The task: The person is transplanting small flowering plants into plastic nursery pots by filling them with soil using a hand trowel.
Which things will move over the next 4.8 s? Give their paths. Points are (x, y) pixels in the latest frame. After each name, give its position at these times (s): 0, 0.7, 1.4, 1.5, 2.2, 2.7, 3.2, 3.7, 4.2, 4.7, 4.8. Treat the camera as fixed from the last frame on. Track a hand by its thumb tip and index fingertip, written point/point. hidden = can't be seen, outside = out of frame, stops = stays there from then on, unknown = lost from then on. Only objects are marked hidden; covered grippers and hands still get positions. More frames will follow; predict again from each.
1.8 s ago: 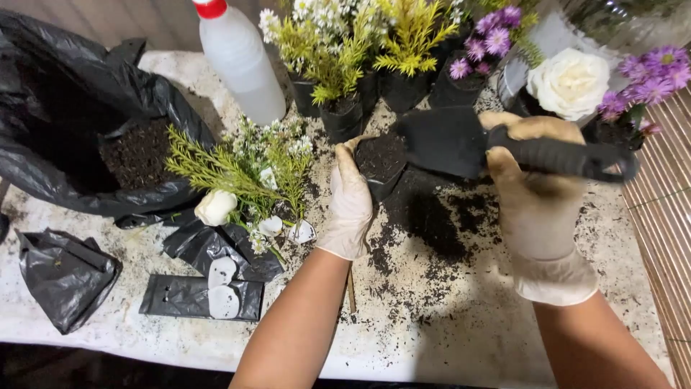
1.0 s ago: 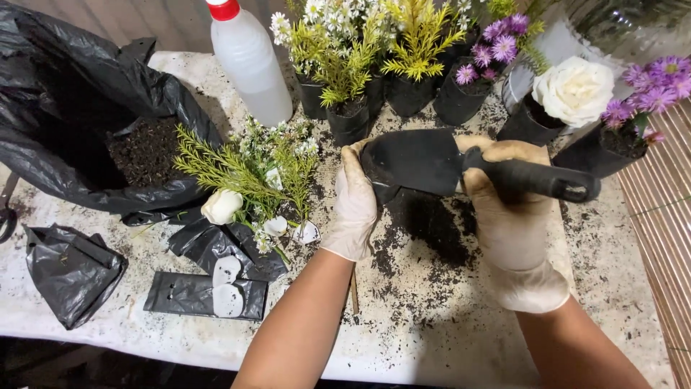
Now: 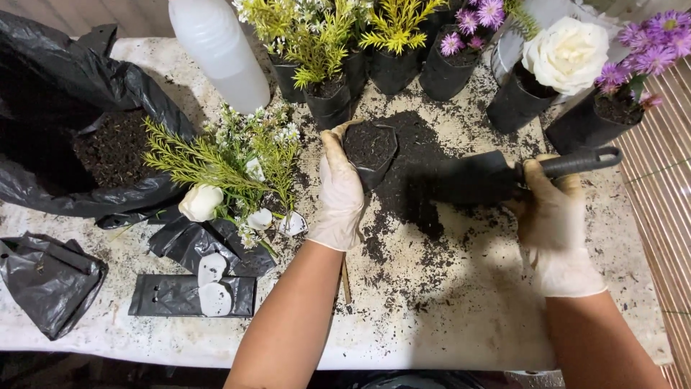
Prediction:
black hand trowel: (513, 176) (477, 122) (491, 141) (523, 131) (517, 168) (487, 137) (496, 138) (514, 140) (519, 159) (489, 136) (494, 142)
left hand: (322, 134)/(353, 118) (323, 133)/(354, 121) (324, 132)/(331, 134) (332, 134)/(356, 113) (329, 139)/(326, 102) (328, 136)/(360, 115) (336, 134)/(362, 114) (340, 135)/(361, 114) (333, 135)/(363, 118) (324, 139)/(359, 118) (325, 138)/(361, 117)
right hand: (530, 164)/(538, 166) (479, 122)/(514, 111) (499, 150)/(546, 131) (534, 134)/(571, 125) (543, 160)/(544, 152) (487, 146)/(524, 131) (503, 154)/(546, 138) (522, 142)/(541, 141) (537, 153)/(547, 155) (492, 144)/(526, 138) (495, 152)/(531, 144)

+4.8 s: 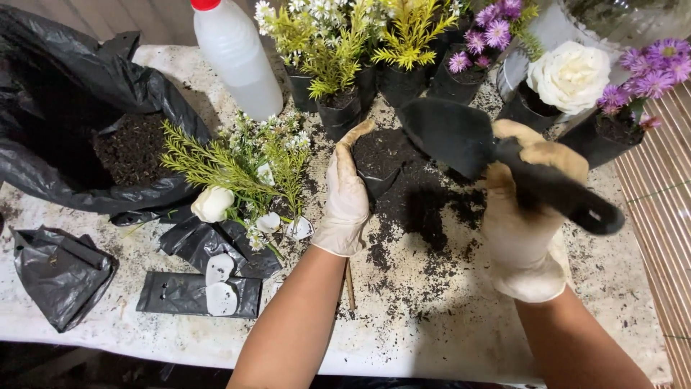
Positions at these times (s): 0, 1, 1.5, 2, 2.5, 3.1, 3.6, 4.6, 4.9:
black hand trowel: (497, 155) (469, 161) (555, 181) (537, 176) (488, 154) (486, 155) (528, 150) (450, 182) (453, 242)
green leafy sprig: (212, 163) (212, 163) (212, 163) (212, 163) (212, 163) (212, 163) (212, 163) (223, 92) (219, 115)
left hand: (335, 145)/(369, 127) (334, 144)/(367, 125) (335, 144)/(369, 128) (338, 141)/(362, 126) (336, 142)/(369, 128) (337, 142)/(368, 123) (333, 130)/(342, 114) (253, 136)/(234, 134) (261, 129)/(237, 117)
right hand: (497, 164)/(531, 158) (495, 154)/(505, 151) (568, 174)/(589, 174) (563, 175)/(569, 180) (497, 162)/(528, 158) (512, 153)/(524, 153) (546, 163)/(567, 160) (449, 190)/(442, 188) (368, 271)/(337, 281)

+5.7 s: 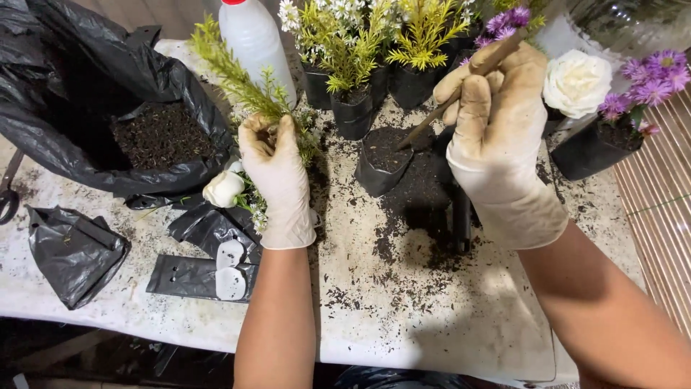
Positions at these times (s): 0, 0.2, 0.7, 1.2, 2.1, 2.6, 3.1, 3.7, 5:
black hand trowel: (460, 211) (460, 211) (460, 211) (460, 211) (460, 211) (460, 211) (460, 211) (460, 211) (501, 140)
black plastic nursery bag: (384, 161) (384, 161) (384, 161) (384, 161) (384, 154) (385, 155) (383, 154) (381, 159) (345, 137)
green leafy sprig: (240, 78) (251, 79) (225, 69) (367, 90) (424, 79) (438, 100) (426, 124) (427, 115) (341, 60)
thin wooden stick: (456, 95) (439, 97) (336, 209) (329, 198) (319, 183) stops
left hand: (287, 119)/(271, 116) (289, 117)/(272, 110) (277, 109)/(256, 115) (346, 129)/(340, 120) (413, 175)/(377, 119) (420, 179)/(383, 123) (415, 168)/(380, 122) (384, 160)/(370, 114) (375, 159)/(326, 102)
right hand: (477, 77)/(477, 63) (457, 75)/(454, 67) (354, 216)/(347, 219) (360, 138)/(379, 98) (388, 107)/(400, 91) (389, 123)/(398, 96) (375, 146)/(389, 108) (419, 170)/(418, 144) (482, 165)/(475, 147)

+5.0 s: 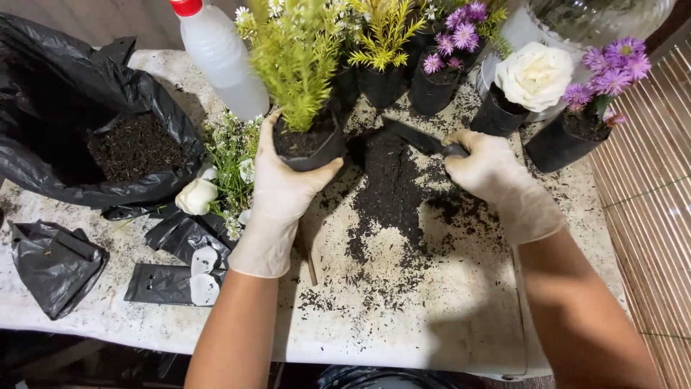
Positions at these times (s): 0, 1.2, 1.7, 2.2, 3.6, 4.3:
black hand trowel: (430, 143) (434, 179) (434, 177) (459, 163) (450, 186) (454, 183)
black plastic nursery bag: (309, 140) (372, 108) (367, 102) (374, 108) (367, 115) (367, 115)
green leafy sprig: (297, 65) (389, 47) (382, 42) (387, 47) (388, 55) (388, 55)
left hand: (340, 161)/(289, 106) (396, 122)/(359, 78) (388, 109)/(345, 74) (385, 122)/(344, 74) (130, 188)/(115, 183) (190, 223)/(160, 220)
right hand: (452, 161)/(446, 143) (452, 197)/(442, 180) (449, 207)/(444, 184) (475, 191)/(460, 172) (465, 215)/(468, 190) (469, 214)/(468, 189)

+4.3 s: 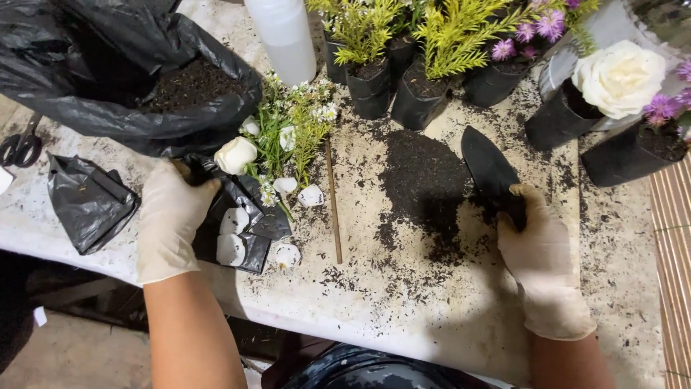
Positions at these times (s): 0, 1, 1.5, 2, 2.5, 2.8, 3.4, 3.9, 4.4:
black hand trowel: (497, 182) (567, 193) stops
black plastic nursery bag: (214, 192) (373, 124) (384, 149) (397, 155) (389, 163) (397, 174) (391, 173) (476, 123) (446, 129)
left hand: (217, 182)/(188, 174) (348, 114)/(344, 107) (361, 126)/(351, 123) (386, 131)/(373, 131) (387, 145)/(415, 139) (393, 154)/(409, 142) (402, 162)/(395, 143) (404, 145)/(388, 143) (419, 153)/(409, 118)
right hand: (505, 216)/(509, 191) (595, 238)/(573, 216) (504, 148)/(493, 121) (472, 158)/(476, 128) (442, 167)/(447, 148) (435, 166)/(442, 157) (424, 176)/(438, 167) (489, 157)/(497, 156) (445, 162)/(434, 155)

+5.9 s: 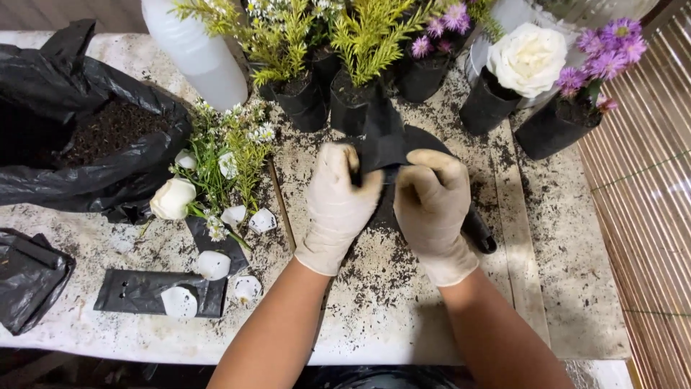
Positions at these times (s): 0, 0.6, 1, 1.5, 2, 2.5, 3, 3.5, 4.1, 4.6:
black hand trowel: (471, 221) (471, 221) (471, 221) (458, 204) (446, 187) (373, 192) (358, 240) (418, 188) (361, 210) (355, 220)
black plastic nursery bag: (382, 143) (389, 127) (388, 138) (341, 167) (236, 133) (265, 138) (259, 135) (263, 137) (274, 141) (281, 142)
left hand: (368, 171)/(354, 171) (363, 157)/(353, 164) (376, 164)/(362, 167) (361, 167)/(309, 119) (290, 129)/(205, 114) (310, 140)/(233, 108) (303, 135)/(228, 113) (304, 139)/(236, 113) (310, 143)/(245, 114) (313, 144)/(251, 115)
right hand: (407, 165)/(399, 181) (428, 151)/(419, 156) (418, 144)/(419, 145) (387, 186)/(380, 141) (460, 243)/(450, 184) (414, 224)/(374, 193) (398, 283)/(367, 240) (439, 226)/(421, 197) (395, 235)/(382, 218) (388, 242)/(377, 222)

